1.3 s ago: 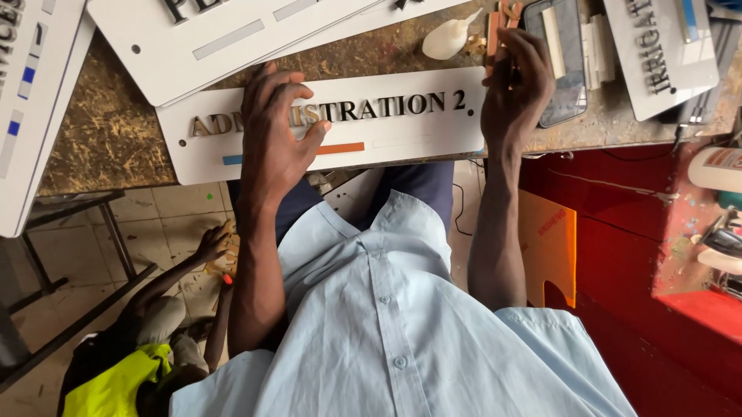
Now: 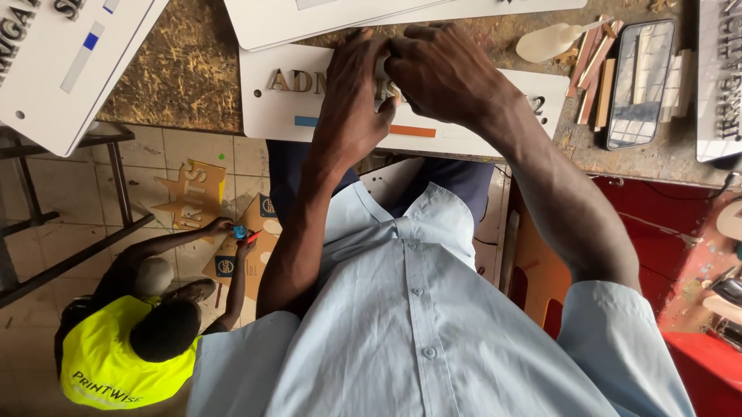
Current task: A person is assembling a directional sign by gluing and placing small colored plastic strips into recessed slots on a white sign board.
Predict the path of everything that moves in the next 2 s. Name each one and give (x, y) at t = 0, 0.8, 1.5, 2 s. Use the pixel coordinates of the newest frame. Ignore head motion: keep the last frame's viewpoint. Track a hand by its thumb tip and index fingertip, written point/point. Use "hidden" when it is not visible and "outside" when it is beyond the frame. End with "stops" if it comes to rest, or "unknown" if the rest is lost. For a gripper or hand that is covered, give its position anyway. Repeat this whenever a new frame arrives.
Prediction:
small scrap of brown protective paper: (392, 88) (388, 84) (477, 94) hidden
left hand: (396, 92)/(389, 40) (394, 95)/(388, 34) (390, 105)/(398, 60) (397, 100)/(405, 67)
right hand: (399, 64)/(407, 81) (392, 68)/(405, 75) (479, 94)/(476, 97) (604, 57)/(595, 55)

